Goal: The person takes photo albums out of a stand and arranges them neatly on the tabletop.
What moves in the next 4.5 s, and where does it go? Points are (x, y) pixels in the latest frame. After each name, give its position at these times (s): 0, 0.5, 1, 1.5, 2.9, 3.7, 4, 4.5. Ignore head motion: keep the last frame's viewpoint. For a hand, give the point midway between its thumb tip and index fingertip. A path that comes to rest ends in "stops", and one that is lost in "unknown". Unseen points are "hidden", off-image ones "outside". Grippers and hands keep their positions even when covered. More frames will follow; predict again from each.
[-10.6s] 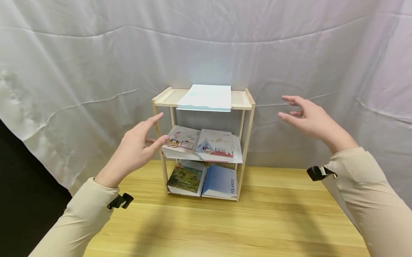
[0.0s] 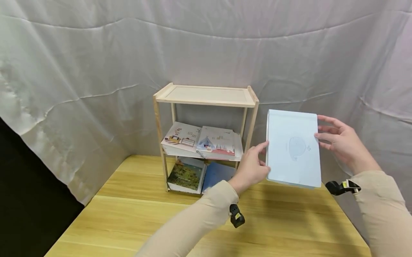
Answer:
light blue photo album: (294, 148) (284, 164) (277, 179) (274, 190) (271, 195) stops
left hand: (269, 155) (263, 170) (257, 185) (256, 195) (257, 203) stops
right hand: (314, 126) (302, 143) (291, 160) (287, 172) (283, 183) stops

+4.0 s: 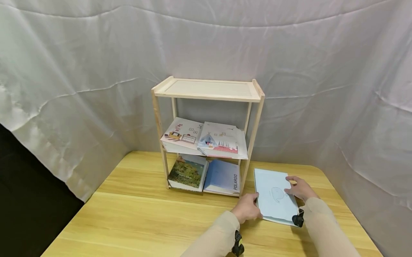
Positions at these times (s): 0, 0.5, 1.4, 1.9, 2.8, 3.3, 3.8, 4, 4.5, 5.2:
left hand: (261, 205) (261, 205) (261, 205) (261, 205) (256, 201) (251, 194) (247, 189) (244, 186) (234, 178) (212, 166)
right hand: (286, 184) (286, 184) (287, 184) (287, 183) (287, 182) (283, 177) (279, 175) (279, 174) (275, 173) (266, 171)

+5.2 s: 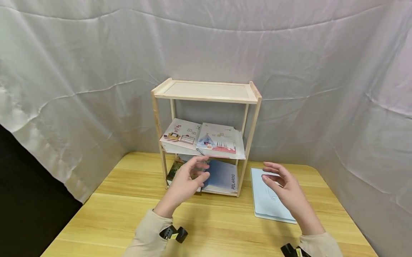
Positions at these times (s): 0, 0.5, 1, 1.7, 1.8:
left hand: (211, 166) (199, 156) (193, 148) (201, 145) (202, 145)
right hand: (263, 171) (257, 166) (250, 162) (244, 158) (244, 158)

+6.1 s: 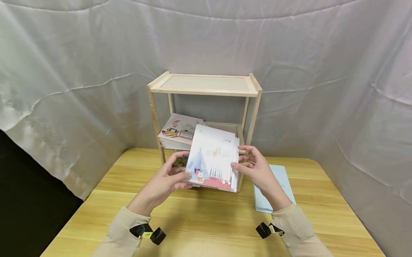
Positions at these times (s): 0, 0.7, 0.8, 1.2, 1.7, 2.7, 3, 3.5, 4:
white photo album with tent illustration: (212, 158) (210, 170) (210, 172) (210, 176) (212, 183) (224, 196) (229, 200) (239, 210) (249, 223)
left hand: (192, 164) (190, 180) (190, 181) (190, 187) (193, 194) (206, 206) (211, 210) (221, 220) (231, 231)
right hand: (236, 156) (233, 159) (233, 159) (233, 161) (234, 167) (245, 179) (249, 184) (257, 192) (266, 204)

